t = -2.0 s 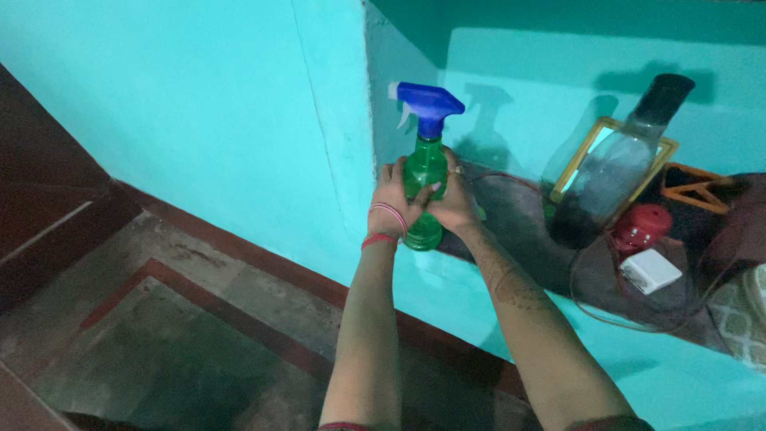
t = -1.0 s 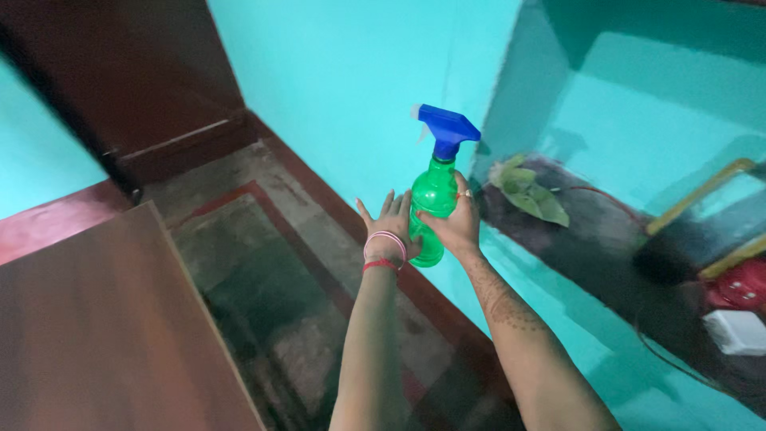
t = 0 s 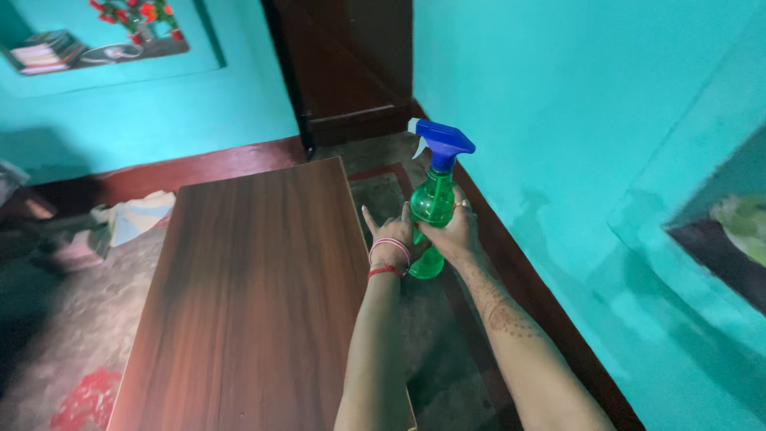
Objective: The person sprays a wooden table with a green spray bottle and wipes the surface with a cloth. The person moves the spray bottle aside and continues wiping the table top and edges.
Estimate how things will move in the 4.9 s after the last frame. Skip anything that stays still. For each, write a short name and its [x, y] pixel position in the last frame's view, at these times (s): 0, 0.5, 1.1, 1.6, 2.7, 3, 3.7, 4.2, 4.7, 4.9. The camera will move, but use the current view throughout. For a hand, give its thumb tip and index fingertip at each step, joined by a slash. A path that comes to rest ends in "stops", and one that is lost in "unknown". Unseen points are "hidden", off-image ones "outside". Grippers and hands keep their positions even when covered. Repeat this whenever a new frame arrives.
green spray bottle with blue trigger: [433, 202] [353, 211] [283, 240] [250, 246] [246, 258] [241, 258] [237, 266] stops
left hand: [432, 242]/[402, 202] [358, 251]/[322, 217] [291, 276]/[256, 246] [259, 281]/[226, 257] [241, 284]/[225, 247] [239, 282]/[222, 246] [242, 283]/[212, 258] [260, 289]/[254, 285] [297, 262]/[279, 234] [327, 255]/[308, 221]
right hand: [418, 222]/[443, 185] [341, 236]/[358, 197] [268, 265]/[286, 224] [229, 272]/[249, 230] [231, 271]/[243, 240] [233, 272]/[241, 239] [238, 279]/[242, 243] [245, 269]/[250, 237] [293, 252]/[301, 225] [324, 239]/[334, 218]

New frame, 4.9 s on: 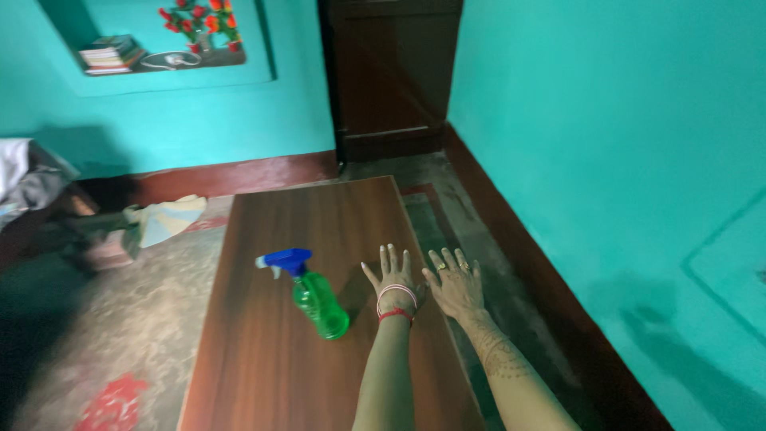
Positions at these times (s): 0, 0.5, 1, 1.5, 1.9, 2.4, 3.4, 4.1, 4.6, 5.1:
green and white striped cloth: hidden outside outside outside outside outside outside [752, 303] [660, 296] [586, 289]
left hand: [424, 288]/[404, 251] [526, 275]/[511, 235] [617, 292]/[606, 243] [733, 320]/[725, 265] outside outside outside [737, 302]/[721, 277] [632, 266]/[639, 251] [569, 295]/[557, 257]
right hand: [426, 272]/[433, 251] [536, 267]/[545, 244] [635, 281]/[651, 259] [762, 322]/outside outside outside outside outside/[760, 285] [682, 269]/[672, 262] [590, 260]/[583, 252]

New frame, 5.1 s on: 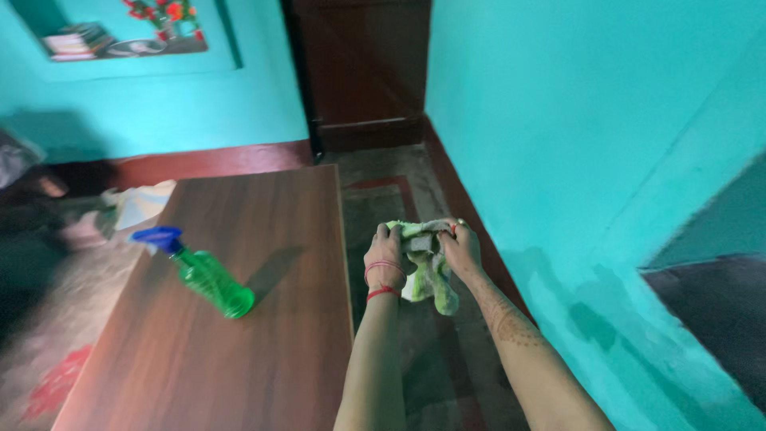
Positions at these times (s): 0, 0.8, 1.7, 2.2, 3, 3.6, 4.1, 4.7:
green and white striped cloth: [427, 261] [271, 283] [212, 290] [153, 290] [151, 297] [121, 256] [140, 271] [173, 262]
left hand: [410, 266]/[399, 230] [276, 311]/[246, 257] [185, 283]/[171, 280] [141, 258]/[174, 272] [109, 236]/[120, 249] [107, 238]/[98, 222] [113, 229]/[111, 223] [154, 232]/[151, 218]
right hand: [443, 235]/[439, 228] [285, 249]/[275, 249] [237, 274]/[230, 272] [156, 254]/[158, 250] [188, 264]/[195, 274] [150, 268]/[189, 235] [179, 268]/[187, 256] [206, 271]/[225, 245]

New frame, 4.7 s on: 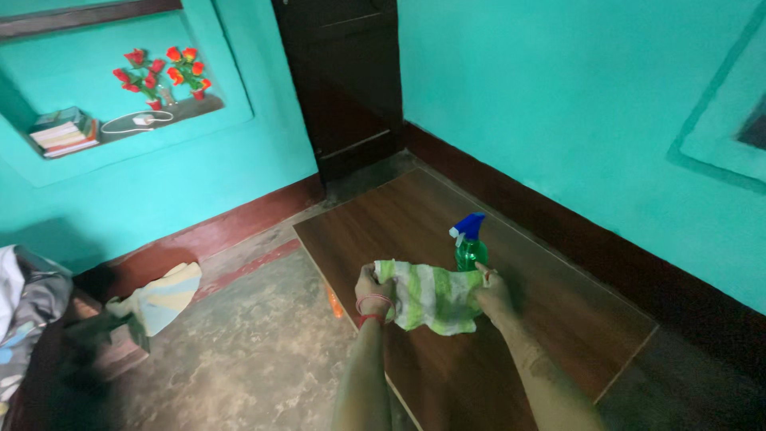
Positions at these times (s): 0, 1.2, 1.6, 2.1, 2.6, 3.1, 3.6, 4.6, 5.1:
green spray bottle with blue trigger: [470, 251] [470, 251] [470, 251] [470, 251] [470, 251] [494, 268] [483, 288] [503, 248] [514, 258]
green and white striped cloth: [431, 296] [482, 280] [474, 304] [472, 294] [480, 281] [482, 287] [484, 272] [493, 285] [492, 285]
left hand: [395, 275]/[379, 265] [471, 262]/[467, 260] [478, 289]/[472, 270] [480, 280]/[475, 276] [481, 271]/[478, 258] [481, 263]/[483, 261] [469, 248]/[475, 250] [470, 255]/[481, 265] [470, 255]/[482, 265]
right hand: [474, 289]/[476, 259] [501, 267]/[498, 267] [476, 283]/[493, 275] [527, 290]/[534, 287] [534, 285]/[562, 260] [510, 284]/[528, 279] [511, 291]/[511, 278] [490, 253]/[493, 257] [494, 243]/[508, 248]

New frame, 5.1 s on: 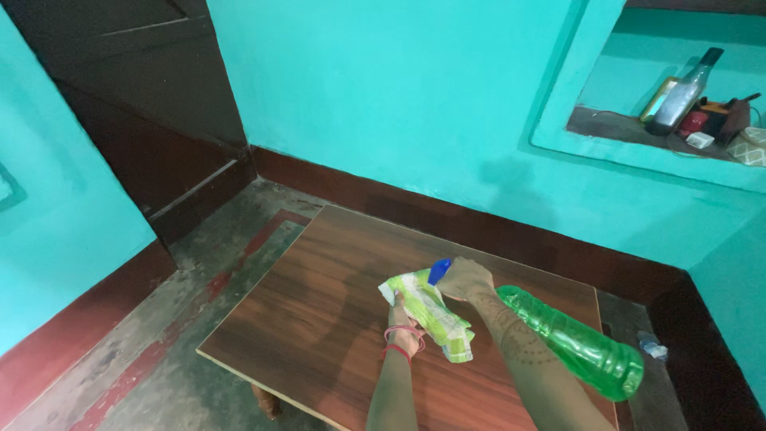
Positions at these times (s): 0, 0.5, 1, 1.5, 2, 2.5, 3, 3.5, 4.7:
green spray bottle with blue trigger: [548, 328] [554, 304] [546, 315] [562, 313] [550, 295] [565, 322] [564, 335] [560, 331] [512, 336]
left hand: [396, 292]/[406, 294] [398, 294]/[414, 297] [395, 293]/[407, 296] [385, 290]/[400, 291] [397, 294]/[420, 299] [401, 291]/[422, 296] [410, 289]/[427, 296] [409, 290]/[425, 297] [398, 292]/[406, 292]
right hand: [441, 282]/[452, 279] [443, 290]/[450, 288] [438, 284]/[445, 278] [461, 303]/[459, 302] [435, 290]/[438, 283] [452, 283]/[460, 279] [457, 272]/[468, 269] [453, 269]/[471, 267] [518, 295]/[544, 293]

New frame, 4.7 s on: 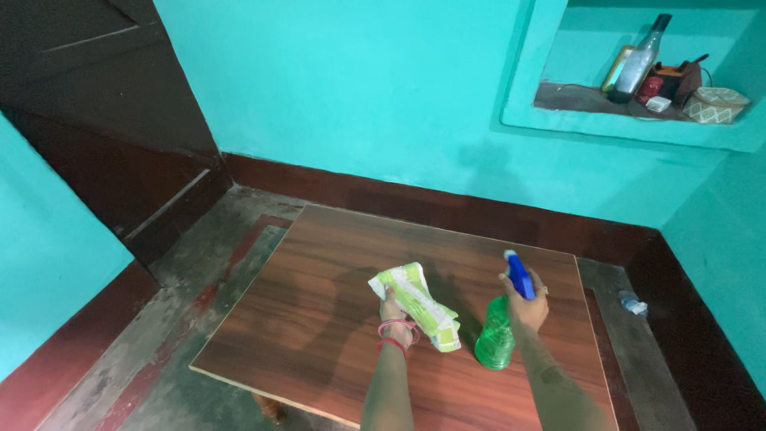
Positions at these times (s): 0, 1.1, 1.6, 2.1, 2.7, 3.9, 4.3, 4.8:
green spray bottle with blue trigger: [502, 318] [517, 313] [517, 313] [517, 313] [517, 313] [517, 313] hidden hidden
green and white striped cloth: [419, 304] [421, 308] [414, 306] [414, 302] [390, 279] [334, 270] [324, 270] [326, 275]
left hand: [387, 287]/[395, 286] [391, 285]/[399, 283] [387, 282]/[396, 279] [387, 272]/[400, 270] [375, 271]/[370, 270] [328, 260]/[327, 263] [320, 257]/[314, 255] [311, 269]/[311, 267]
right hand: [504, 278]/[528, 273] [505, 311]/[527, 318] [446, 290]/[458, 285] [421, 287]/[412, 288] [395, 260]/[392, 263] [343, 249]/[340, 249] [338, 261]/[331, 266] [327, 271]/[333, 271]

